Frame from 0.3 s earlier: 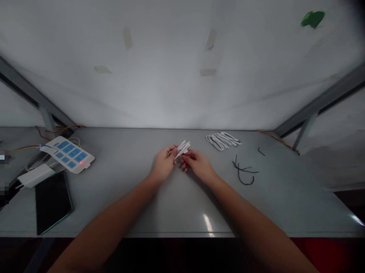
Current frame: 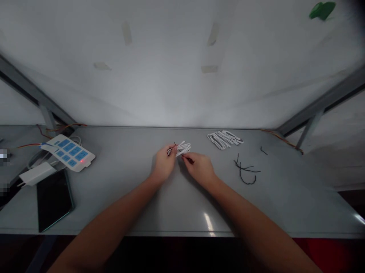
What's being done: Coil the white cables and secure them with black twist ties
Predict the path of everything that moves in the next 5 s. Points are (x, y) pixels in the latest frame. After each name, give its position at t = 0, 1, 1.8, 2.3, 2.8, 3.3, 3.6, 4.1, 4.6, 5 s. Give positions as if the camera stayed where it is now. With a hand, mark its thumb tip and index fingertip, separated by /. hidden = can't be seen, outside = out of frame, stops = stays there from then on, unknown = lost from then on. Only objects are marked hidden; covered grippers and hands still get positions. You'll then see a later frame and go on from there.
coiled white cable: (181, 149) (181, 156) (184, 155) (183, 156) (183, 160) (183, 160) (183, 162) (185, 161) (187, 158) (185, 154)
left hand: (177, 147)/(178, 148) (181, 154)/(184, 158) (188, 157)/(185, 155) (186, 154)/(186, 150) (187, 156)/(189, 157) (187, 156)/(188, 159) (188, 158)/(188, 159) (189, 159)/(190, 157) (181, 159)/(194, 162) (178, 146)/(180, 151)
right hand: (183, 158)/(181, 162) (189, 157)/(183, 161) (188, 154)/(191, 155) (190, 153)/(186, 152) (190, 157)/(184, 159) (189, 158)/(185, 158) (188, 160)/(184, 161) (189, 160)/(188, 164) (190, 158)/(192, 161) (189, 154)/(191, 158)

